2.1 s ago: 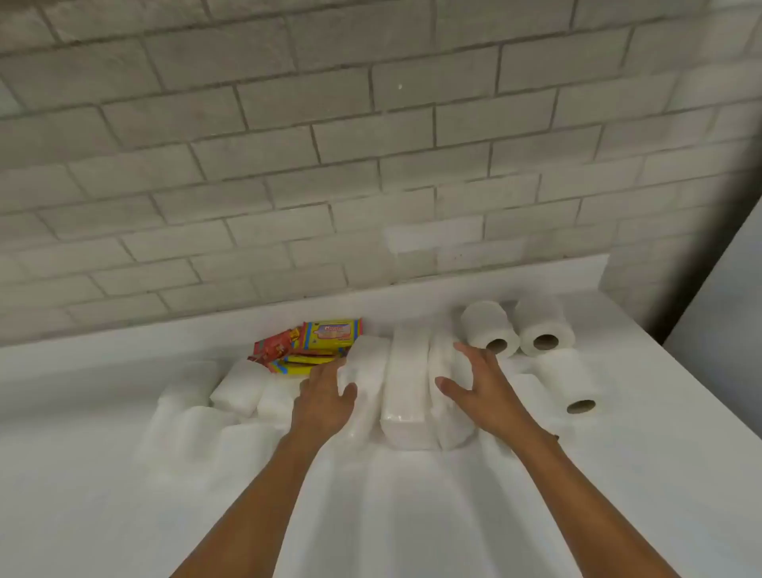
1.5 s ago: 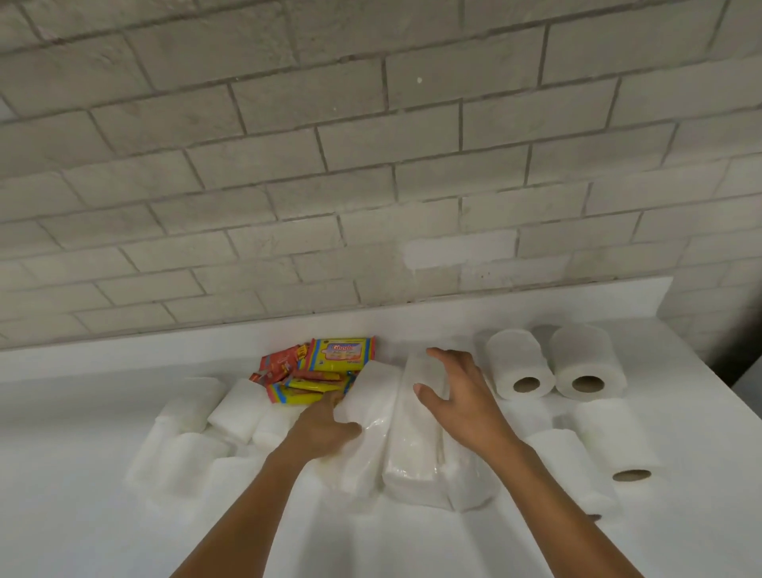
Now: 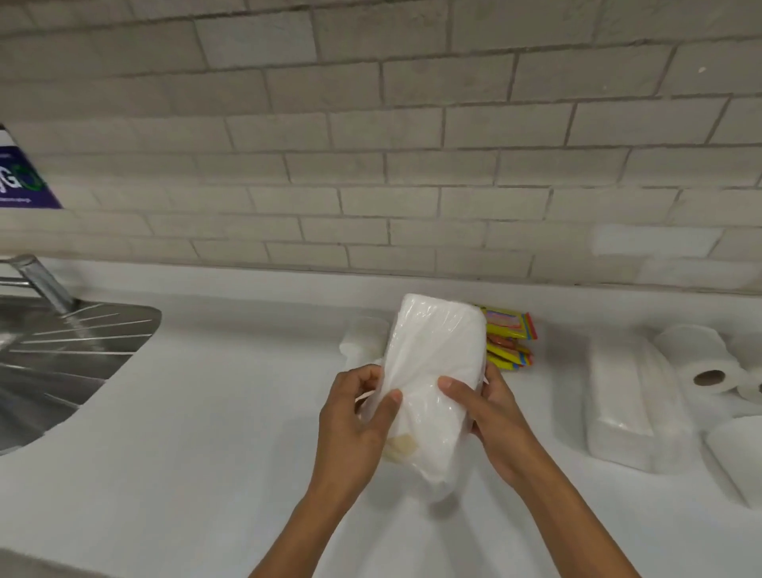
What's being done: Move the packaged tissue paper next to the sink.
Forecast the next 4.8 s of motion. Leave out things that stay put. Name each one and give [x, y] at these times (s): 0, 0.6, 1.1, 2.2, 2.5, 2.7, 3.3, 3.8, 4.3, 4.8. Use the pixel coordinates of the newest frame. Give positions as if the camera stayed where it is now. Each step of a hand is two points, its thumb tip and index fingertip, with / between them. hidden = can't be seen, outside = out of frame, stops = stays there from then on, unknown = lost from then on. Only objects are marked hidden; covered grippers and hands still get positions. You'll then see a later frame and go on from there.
plastic-wrapped tissue pack with yellow tape: [429, 387] [319, 319] [241, 315] [193, 324] [193, 322] [190, 316] stops
plastic-wrapped white tissue pack: [617, 399] [617, 399] [617, 399] [617, 399] [617, 399] [617, 399] [617, 399] [617, 399] [617, 399] [605, 380]
left hand: [394, 390]/[383, 372] [246, 416]/[248, 404] [196, 405]/[200, 396] [143, 391]/[158, 386] [143, 391]/[159, 386] [147, 393]/[160, 384] [218, 390]/[226, 380] [316, 414]/[326, 402] [398, 378]/[409, 367] [421, 369]/[431, 358]
right hand: [436, 384]/[457, 352] [322, 308]/[345, 293] [232, 295]/[253, 300] [181, 306]/[200, 316] [187, 304]/[202, 315] [191, 305]/[215, 311] [268, 335]/[282, 331] [432, 389]/[440, 381] [556, 395]/[588, 385] [580, 407]/[630, 396]

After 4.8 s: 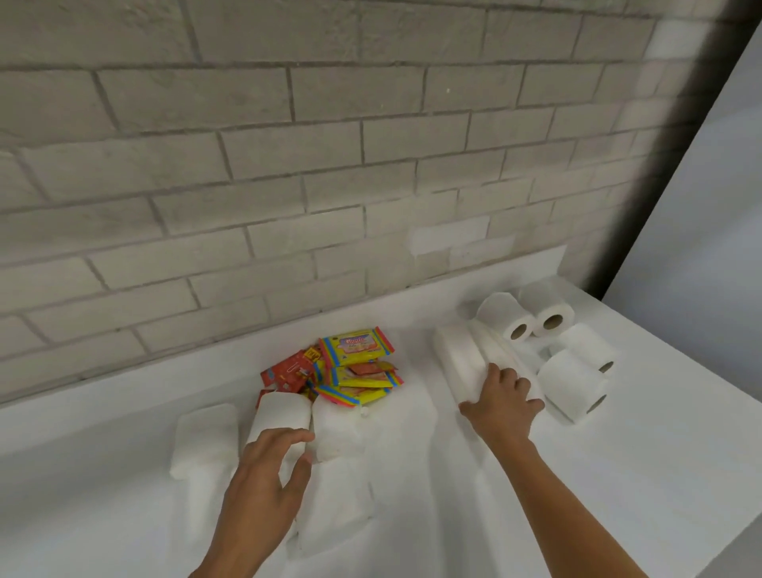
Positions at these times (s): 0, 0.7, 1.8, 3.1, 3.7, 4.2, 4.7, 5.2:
plastic-wrapped white tissue pack: [467, 367] [424, 360] [165, 393] outside outside outside stops
left hand: [309, 455]/[317, 439] [382, 404]/[384, 384] [113, 476]/[71, 426] outside outside outside [85, 444]/[39, 406] [269, 403]/[241, 372]
right hand: [462, 405]/[491, 376] [451, 374]/[455, 355] [210, 433]/[206, 394] [85, 488]/[75, 477] [121, 489]/[109, 479] [186, 460]/[176, 448] [349, 415]/[344, 405] [470, 375]/[481, 357]

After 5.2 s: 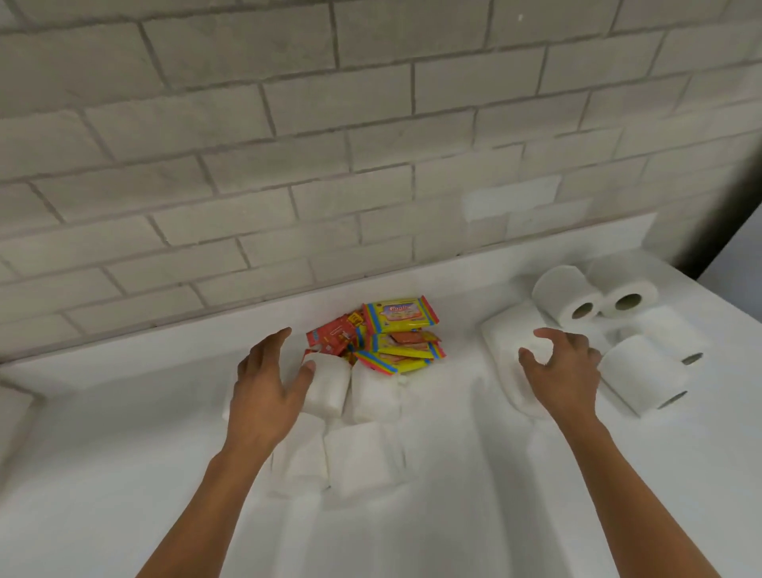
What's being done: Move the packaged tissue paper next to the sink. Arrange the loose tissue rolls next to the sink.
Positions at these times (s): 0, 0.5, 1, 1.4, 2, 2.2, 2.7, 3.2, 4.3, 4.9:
plastic-wrapped white tissue pack: [524, 355] [526, 357] [469, 340] [341, 368] [86, 401] outside outside outside outside outside
flattened white tissue roll: [256, 385] [256, 385] [256, 385] [256, 385] [256, 385] [256, 385] [256, 385] [256, 385] [250, 392] [215, 389]
left hand: [309, 362]/[285, 330] [343, 372]/[323, 337] [363, 372]/[350, 335] [296, 364]/[285, 327] [55, 407]/[36, 364] outside outside outside [62, 406]/[61, 371] [127, 415]/[120, 377]
right hand: [522, 354]/[537, 336] [519, 365]/[544, 360] [470, 346]/[491, 324] [349, 375]/[367, 338] [158, 415]/[176, 378] [160, 420]/[171, 389] [185, 414]/[187, 391] [215, 419]/[213, 402] [244, 380]/[280, 353] [209, 390]/[242, 349]

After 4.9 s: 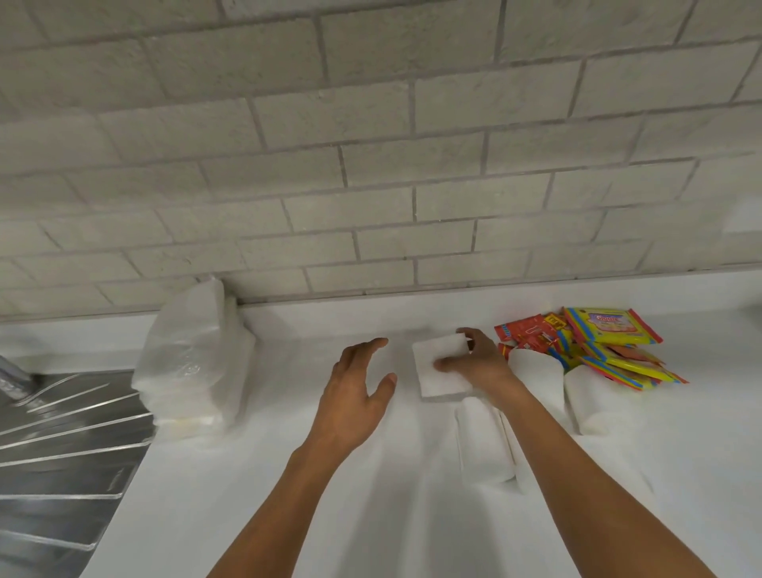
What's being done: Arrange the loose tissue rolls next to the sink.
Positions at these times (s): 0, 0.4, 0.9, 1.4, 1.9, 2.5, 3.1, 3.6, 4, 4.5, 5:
flattened white tissue roll: [442, 365] [392, 372] [315, 353] [322, 326] [326, 330] [332, 344] stops
flattened white tissue roll: [538, 377] [538, 377] [538, 377] [538, 377] [528, 376] [516, 382] [469, 362] [383, 375] [311, 306] [315, 300] [316, 301]
left hand: [392, 373]/[384, 336] [401, 391]/[368, 339] [328, 365]/[298, 345] [338, 343]/[304, 330] [348, 351]/[303, 332] [344, 389]/[304, 363] [431, 390]/[402, 344] [395, 400]/[369, 361] [330, 326]/[298, 309] [334, 313]/[298, 300] [333, 316]/[299, 304]
right hand: [434, 364]/[455, 330] [402, 388]/[397, 336] [411, 371]/[413, 335] [489, 355]/[498, 341] [507, 370]/[540, 347] [519, 372]/[521, 362] [476, 365]/[478, 310] [413, 391]/[409, 330] [452, 375]/[449, 350] [475, 384]/[476, 367] [455, 408]/[473, 380]

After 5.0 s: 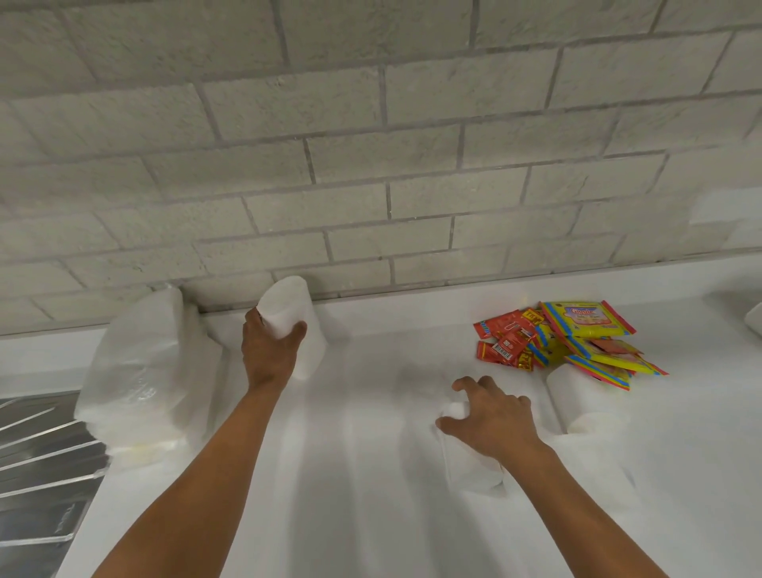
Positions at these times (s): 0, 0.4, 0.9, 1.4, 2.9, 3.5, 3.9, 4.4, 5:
flattened white tissue roll: [469, 450] [455, 440] [416, 410] [391, 436] [345, 341] [354, 350] stops
flattened white tissue roll: [512, 463] [512, 463] [512, 463] [512, 463] [474, 452] [447, 453] [379, 369] [337, 303] [335, 305]
left hand: [305, 323]/[268, 311] [307, 323]/[256, 303] [371, 424]/[344, 379] [405, 453]/[375, 406] [368, 368]/[325, 363] [454, 475]/[429, 425] [387, 383]/[356, 355] [349, 317]/[308, 306] [350, 326]/[309, 313]
right hand: [438, 415]/[455, 383] [440, 416]/[441, 382] [421, 415]/[407, 364] [409, 450]/[398, 387] [465, 454]/[466, 395] [454, 463]/[439, 386] [482, 416]/[483, 374] [569, 392]/[582, 364] [559, 407]/[591, 377]

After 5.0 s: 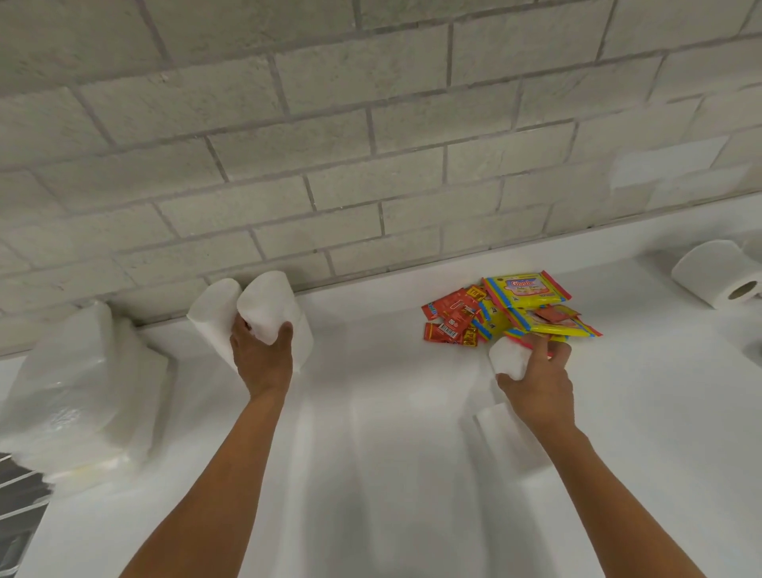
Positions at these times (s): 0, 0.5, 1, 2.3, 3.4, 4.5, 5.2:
flattened white tissue roll: [511, 361] [498, 365] [430, 371] [336, 324] [338, 334] stops
flattened white tissue roll: [512, 439] [512, 439] [512, 439] [512, 439] [471, 429] [338, 290] [346, 283]
left hand: [288, 323]/[247, 314] [311, 375]/[265, 357] [421, 398]/[389, 360] [349, 338]/[318, 327] [394, 397]/[371, 361] [343, 307]/[300, 295] [341, 303]/[303, 298]
right hand: [497, 379]/[526, 347] [494, 384]/[509, 347] [440, 376]/[449, 337] [469, 411]/[482, 378] [468, 421]/[469, 363] [507, 381]/[506, 346] [552, 368]/[547, 342]

